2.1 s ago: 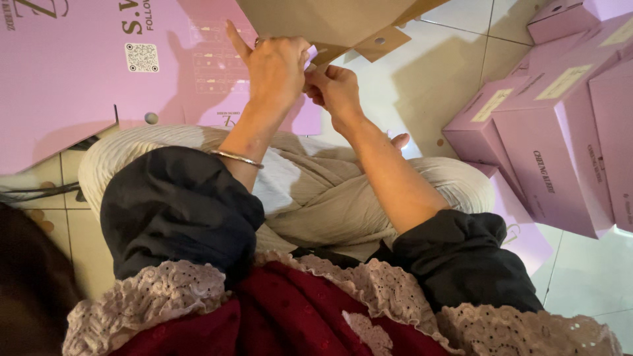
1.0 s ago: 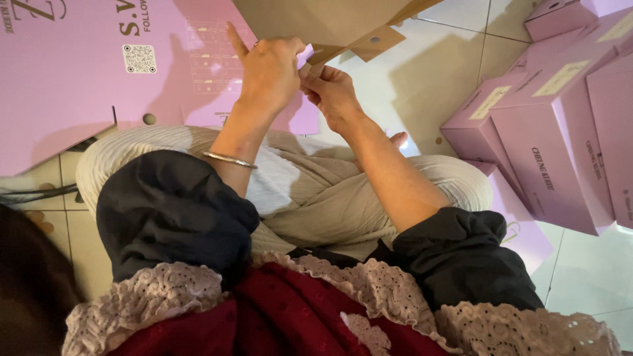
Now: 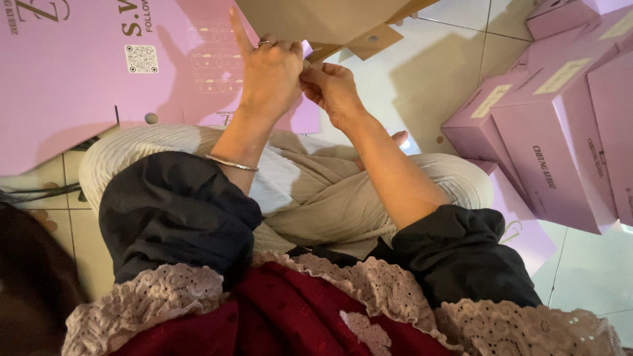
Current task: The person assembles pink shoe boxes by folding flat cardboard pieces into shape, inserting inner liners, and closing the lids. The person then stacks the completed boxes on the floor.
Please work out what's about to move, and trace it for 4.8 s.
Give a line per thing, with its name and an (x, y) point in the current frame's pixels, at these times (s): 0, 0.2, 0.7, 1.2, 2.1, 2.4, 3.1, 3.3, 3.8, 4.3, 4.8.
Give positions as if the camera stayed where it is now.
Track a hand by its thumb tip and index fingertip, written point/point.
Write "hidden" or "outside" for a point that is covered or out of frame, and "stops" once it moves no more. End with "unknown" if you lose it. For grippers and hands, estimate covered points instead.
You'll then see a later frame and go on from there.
partly folded pink cardboard shoe box: (322, 18) (321, 16) (325, 9) outside outside outside outside outside outside outside outside
left hand: (293, 64)/(292, 57) (293, 61)/(293, 51) (299, 57)/(309, 46) (285, 21)/(287, 29) (301, 25)/(305, 20) (307, 28)/(309, 22) (310, 20)/(315, 30) (315, 21)/(319, 34) (323, 16)/(326, 32) (340, 9)/(337, 23) (329, 59)/(341, 38)
right hand: (306, 70)/(308, 76) (304, 68)/(305, 75) (306, 68)/(305, 71) (301, 57)/(304, 63) (303, 62)/(307, 65) (306, 61)/(309, 69) (310, 68)/(310, 81) (315, 71)/(316, 83) (321, 66)/(328, 84) (327, 66)/(328, 80) (344, 70)/(334, 76)

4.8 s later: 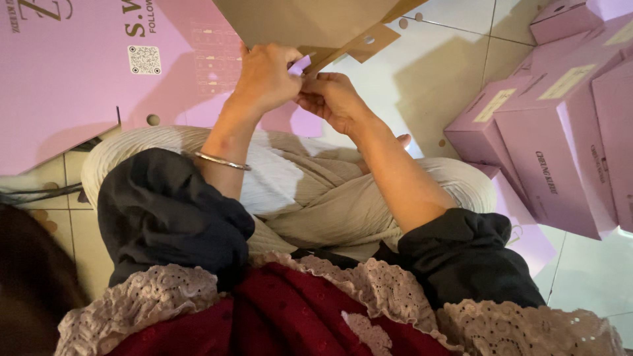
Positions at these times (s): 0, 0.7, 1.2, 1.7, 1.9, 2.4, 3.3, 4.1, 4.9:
partly folded pink cardboard shoe box: (309, 20) (300, 10) (290, 5) outside outside outside outside outside outside
left hand: (295, 76)/(301, 66) (276, 50)/(292, 50) (264, 48)/(279, 50) (277, 51)/(286, 55) (276, 56)/(281, 50) (281, 60)/(281, 50) (286, 52)/(293, 32) (287, 48)/(293, 35) (267, 46)/(280, 28)
right hand: (303, 81)/(300, 83) (292, 78)/(288, 82) (280, 74)/(281, 86) (291, 71)/(290, 80) (292, 69)/(290, 78) (299, 61)/(292, 74) (304, 49)/(304, 68) (300, 47)/(304, 62) (286, 67)/(291, 77)

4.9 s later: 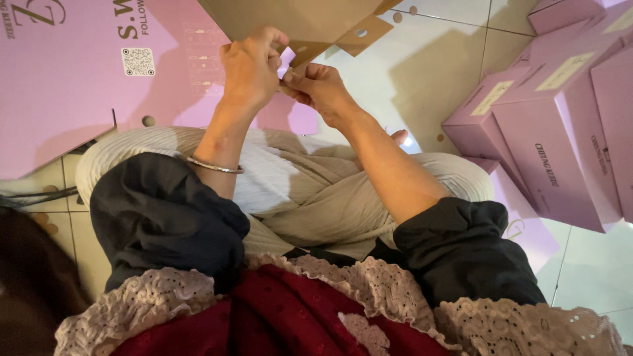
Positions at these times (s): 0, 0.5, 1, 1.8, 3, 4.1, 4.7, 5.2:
partly folded pink cardboard shoe box: (299, 20) (299, 15) (306, 10) outside (374, 48) (323, 82) (322, 79) (328, 85)
left hand: (272, 57)/(282, 43) (291, 75)/(288, 57) (297, 66)/(290, 61) (288, 56)/(279, 59) (302, 88)/(310, 75) (221, 172)/(224, 160) (274, 175)/(258, 147) (266, 178)/(266, 157)
right hand: (287, 73)/(291, 81) (293, 89)/(289, 90) (310, 95)/(309, 62) (290, 77)/(288, 78) (311, 131)/(321, 152) (295, 177)/(296, 176) (274, 161)/(283, 153) (281, 166)/(297, 159)

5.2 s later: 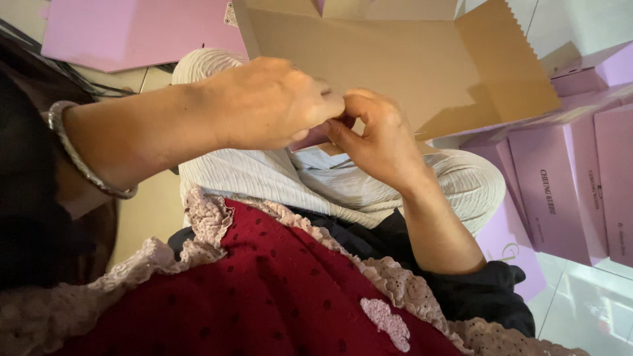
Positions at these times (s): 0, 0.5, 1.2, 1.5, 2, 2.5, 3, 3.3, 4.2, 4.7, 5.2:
partly folded pink cardboard shoe box: (386, 61) (394, 58) (402, 56) (413, 58) (401, 56) (398, 57) (389, 58) stops
left hand: (312, 130)/(319, 111) (313, 118)/(328, 107) (322, 86)/(341, 82) (340, 88)/(355, 86) (333, 108)/(338, 97) (324, 106)/(330, 100) (313, 119)/(319, 115) (310, 124)/(315, 118) (318, 123)/(327, 114) (323, 130)/(328, 120) (318, 128)/(324, 119)
right hand: (327, 125)/(341, 122) (330, 118)/(344, 118) (376, 135)/(377, 121) (361, 125)/(369, 124) (344, 121)/(346, 109) (335, 120)/(339, 110) (330, 129)/(332, 120) (328, 132)/(332, 122) (332, 128)/(335, 130) (329, 135)/(336, 129) (323, 139)/(328, 126)

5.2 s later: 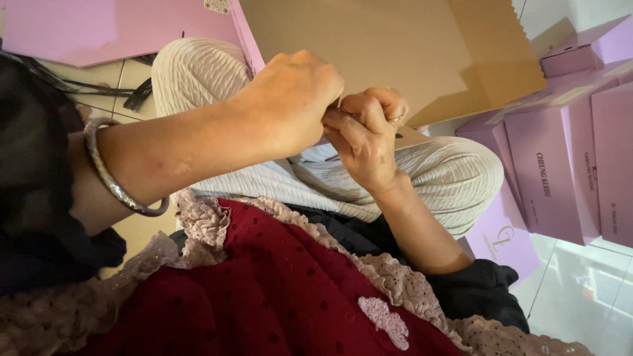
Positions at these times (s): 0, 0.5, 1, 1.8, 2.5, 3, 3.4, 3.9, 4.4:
partly folded pink cardboard shoe box: (382, 42) (382, 43) (381, 44) (372, 42) (369, 43) (369, 45) (370, 44) (372, 37) (370, 35)
left hand: (314, 120)/(319, 111) (313, 113)/(322, 103) (310, 123)/(320, 112) (294, 113)/(299, 105) (282, 126)/(289, 122) (281, 127)/(284, 117) (279, 118)/(282, 114) (285, 108)/(290, 91) (279, 99)/(281, 96)
right hand: (319, 130)/(324, 117) (318, 126)/(322, 113) (315, 131)/(322, 121) (310, 132)/(326, 124) (312, 114)/(308, 108) (307, 106)/(307, 103) (307, 104)/(308, 100) (310, 98)/(309, 94) (309, 113)/(306, 94)

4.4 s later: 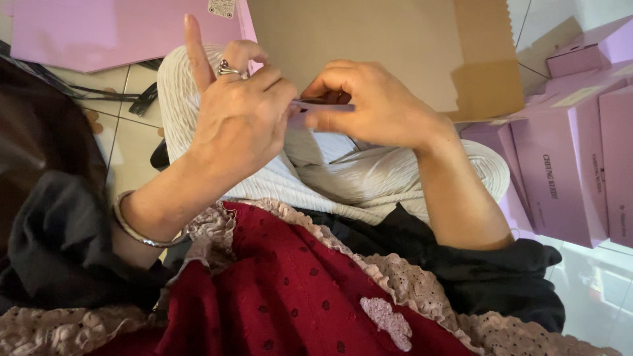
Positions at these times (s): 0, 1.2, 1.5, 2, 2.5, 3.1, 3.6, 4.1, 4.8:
partly folded pink cardboard shoe box: (374, 40) (363, 54) (361, 53) (364, 53) (373, 47) (367, 47) (375, 46) (369, 46) (366, 51)
left hand: (283, 103)/(285, 100) (307, 157)/(311, 160) (311, 174)/(315, 169) (316, 199)/(324, 189) (306, 172)/(312, 171) (303, 180)/(314, 174) (305, 192)/(307, 188) (305, 180)/(307, 178) (297, 162)/(307, 160)
right hand: (312, 117)/(310, 98) (326, 149)/(313, 151) (323, 161)/(312, 158) (325, 175)/(307, 176) (316, 155)/(307, 153) (308, 160)/(304, 155) (322, 181)/(306, 175) (316, 161)/(308, 148) (316, 154)/(309, 153)

